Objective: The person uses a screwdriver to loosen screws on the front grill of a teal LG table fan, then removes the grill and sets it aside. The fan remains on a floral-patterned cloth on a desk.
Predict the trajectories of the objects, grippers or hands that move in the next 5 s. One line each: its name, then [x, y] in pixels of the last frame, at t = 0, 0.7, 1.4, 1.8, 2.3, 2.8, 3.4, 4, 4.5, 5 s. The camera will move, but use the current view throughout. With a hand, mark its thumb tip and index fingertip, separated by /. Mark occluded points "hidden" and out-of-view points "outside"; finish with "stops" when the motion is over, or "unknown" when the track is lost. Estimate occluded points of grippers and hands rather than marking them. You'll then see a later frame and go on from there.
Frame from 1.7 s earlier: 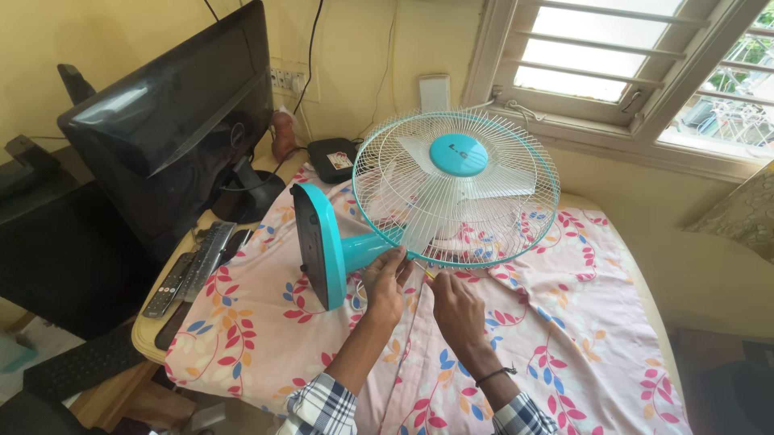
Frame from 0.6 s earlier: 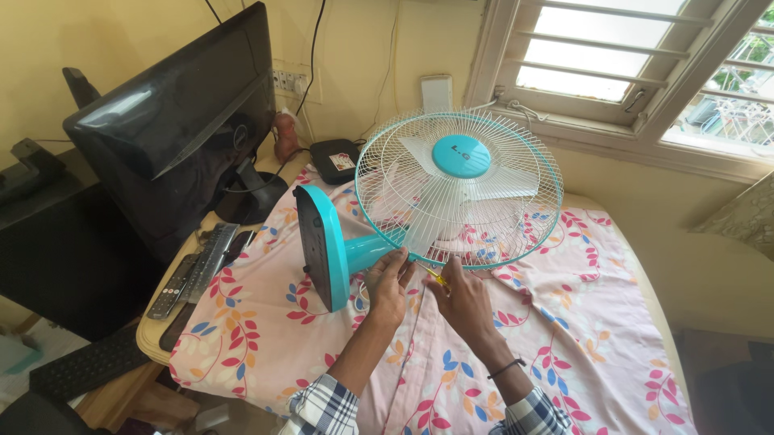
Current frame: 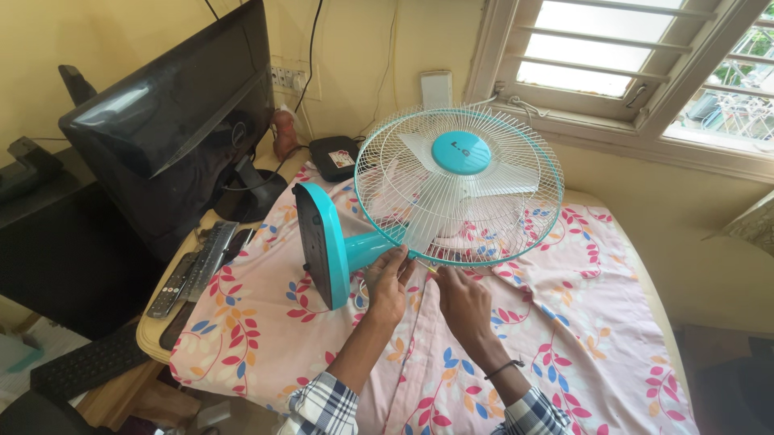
yellow-handled screwdriver: [434, 274] [438, 272] [440, 271] [442, 279] [434, 272] [439, 271] [459, 291] [543, 260] [534, 272] [482, 287]
left hand: [402, 251]/[398, 252] [402, 253]/[399, 253] [401, 253]/[399, 254] [401, 253]/[398, 253] [403, 253]/[400, 253] [404, 254]/[400, 253] [401, 252]/[400, 252] [401, 255]/[400, 255] [387, 248]/[385, 249] [364, 245]/[363, 245]
right hand: [433, 276]/[440, 274] [439, 280]/[443, 271] [442, 276]/[447, 268] [426, 285]/[450, 278] [433, 279]/[440, 276] [438, 278]/[445, 272] [446, 293]/[455, 295] [563, 235]/[540, 237] [544, 251]/[535, 252] [513, 286]/[514, 282]

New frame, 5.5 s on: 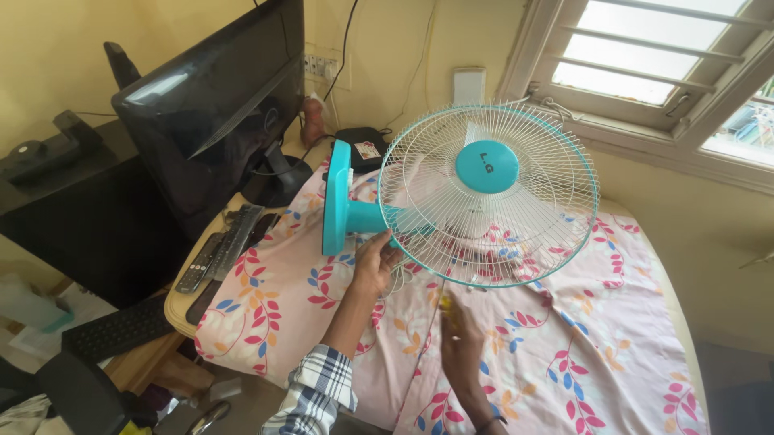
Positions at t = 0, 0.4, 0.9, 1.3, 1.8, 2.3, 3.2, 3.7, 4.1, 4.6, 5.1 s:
yellow-handled screwdriver: [446, 302] [412, 273] [413, 269] [414, 270] [409, 267] [406, 265] [421, 273] stops
right hand: [444, 316]/[450, 296] [413, 283]/[414, 263] [414, 279]/[415, 259] [414, 280]/[415, 259] [415, 283]/[411, 261] [409, 277]/[408, 261] [420, 280]/[425, 268] [419, 276]/[420, 269] [415, 280]/[416, 281] [418, 280]/[424, 268] [420, 285]/[422, 276]

